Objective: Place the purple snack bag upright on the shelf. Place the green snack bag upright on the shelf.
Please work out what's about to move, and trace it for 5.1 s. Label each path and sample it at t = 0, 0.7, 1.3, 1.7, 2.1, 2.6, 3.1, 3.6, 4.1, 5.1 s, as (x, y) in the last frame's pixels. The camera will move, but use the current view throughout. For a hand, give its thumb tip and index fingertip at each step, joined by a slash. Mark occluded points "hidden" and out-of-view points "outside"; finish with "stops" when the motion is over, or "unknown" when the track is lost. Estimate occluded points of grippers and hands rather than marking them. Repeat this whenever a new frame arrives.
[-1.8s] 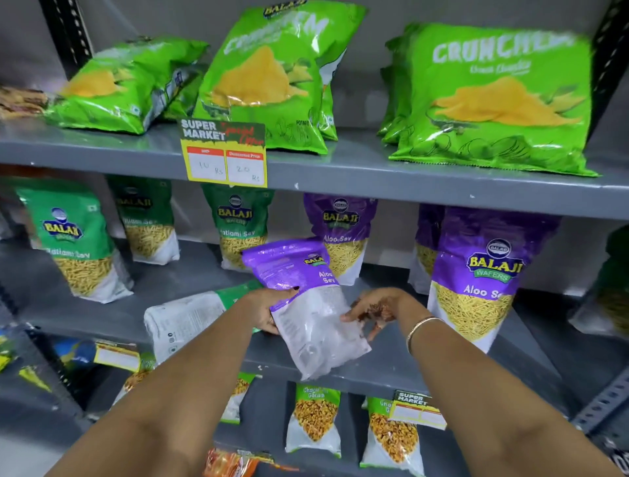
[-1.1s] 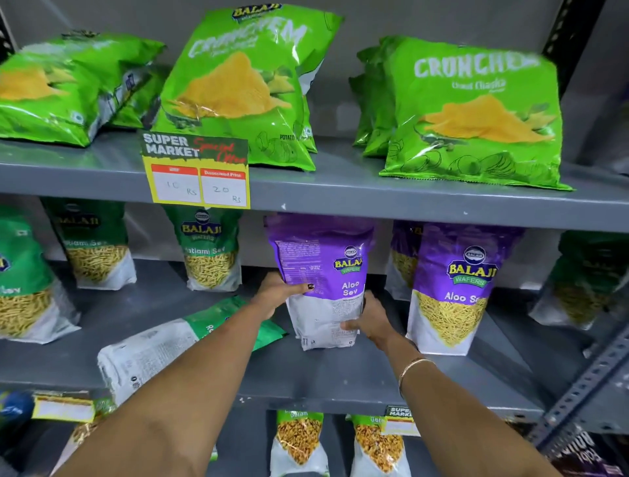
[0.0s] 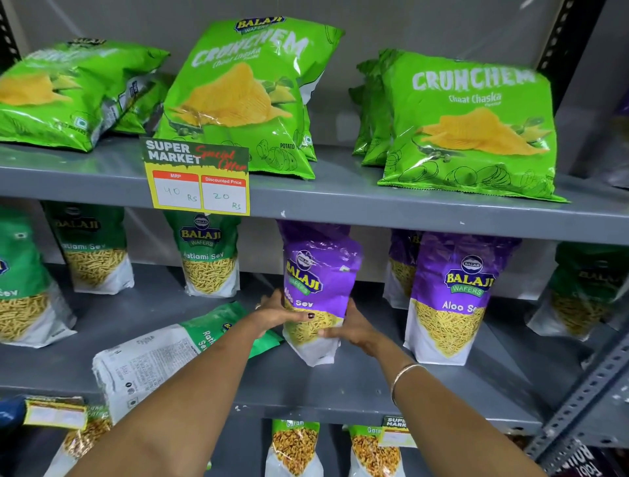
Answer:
purple Aloo Sev snack bag: (316, 295) (320, 285) (326, 286) stops
green Ratlami Sev snack bag: (177, 352) (177, 352) (98, 367) (72, 333) (115, 279) (124, 282) (133, 286) (145, 286) (166, 280) (164, 280)
left hand: (314, 318)/(289, 293) (281, 312)/(265, 298) (155, 334)/(160, 343) (138, 336)/(130, 332) (150, 318)/(149, 303) (132, 331)/(146, 314) (151, 310)/(159, 295) (162, 315)/(169, 297) (165, 311)/(154, 297) outside
right hand: (318, 337)/(328, 308) (338, 335)/(344, 332) (205, 342)/(203, 359) (188, 316)/(199, 317) (179, 291)/(203, 277) (176, 319)/(196, 320) (164, 331)/(191, 302) (171, 327)/(200, 306) (187, 323)/(207, 294) (4, 326)/(44, 303)

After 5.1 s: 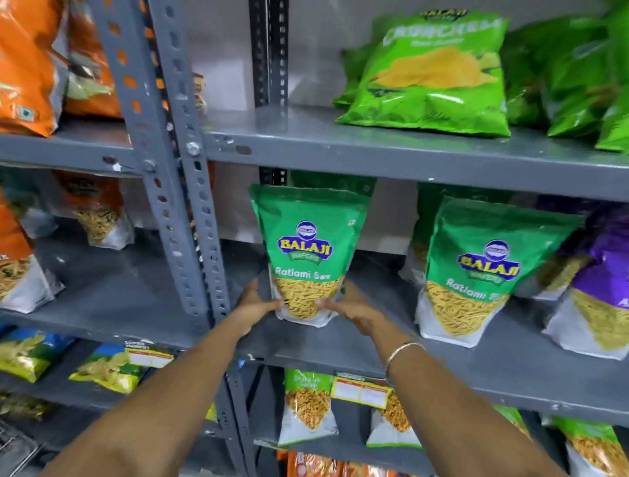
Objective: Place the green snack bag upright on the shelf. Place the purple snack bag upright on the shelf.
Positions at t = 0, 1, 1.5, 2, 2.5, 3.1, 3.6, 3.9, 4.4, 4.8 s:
purple Aloo Sev snack bag: (602, 295) (602, 295) (602, 295) (602, 295) (602, 295) (602, 295) (602, 295) (602, 295) (628, 284) (607, 286)
green Ratlami Sev snack bag: (479, 270) (479, 270) (479, 270) (479, 270) (480, 274) (491, 295) (497, 303) (494, 303) (477, 305) (477, 305)
green Ratlami Sev snack bag: (307, 254) (312, 286) stops
left hand: (287, 306)/(268, 286) (303, 342)/(280, 319) (301, 336)/(281, 315) (293, 367)/(274, 371) (445, 332)/(409, 299) (459, 349)/(434, 334) (468, 361)/(434, 337) (465, 365)/(422, 335) (587, 380)/(551, 378) outside/(585, 310)
right hand: (317, 308)/(327, 286) (318, 340)/(337, 307) (317, 338)/(338, 306) (377, 343)/(400, 336) (488, 327)/(509, 310) (493, 353)/(492, 324) (505, 369)/(501, 336) (507, 369)/(504, 337) (621, 353)/outside outside

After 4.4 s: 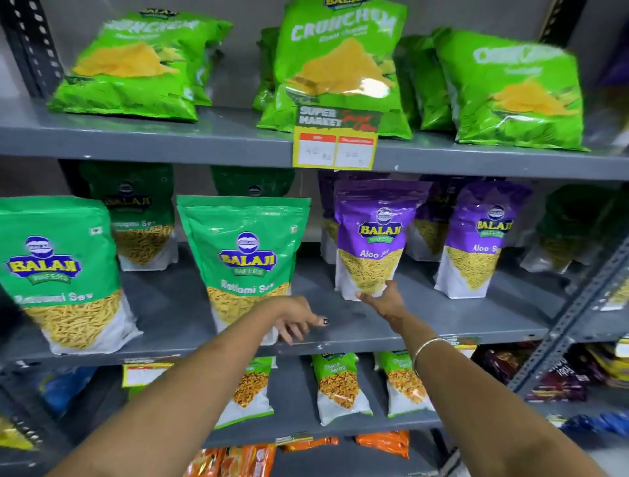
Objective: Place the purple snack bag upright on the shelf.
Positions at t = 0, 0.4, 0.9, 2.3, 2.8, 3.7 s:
purple Aloo Sev snack bag: (374, 239) (370, 242) (382, 260) (389, 267) stops
purple Aloo Sev snack bag: (480, 239) (480, 239) (480, 239) (475, 238) (466, 243) (487, 264)
left hand: (325, 318)/(313, 323) (372, 276)/(350, 264) (387, 298)/(353, 283) (452, 309)/(436, 314) (468, 285)/(458, 276) (498, 305)/(460, 299)
right hand: (358, 292)/(385, 282) (386, 278)/(391, 267) (400, 299)/(398, 285) (474, 282)/(492, 277) (484, 286)/(486, 274) (512, 312)/(506, 292)

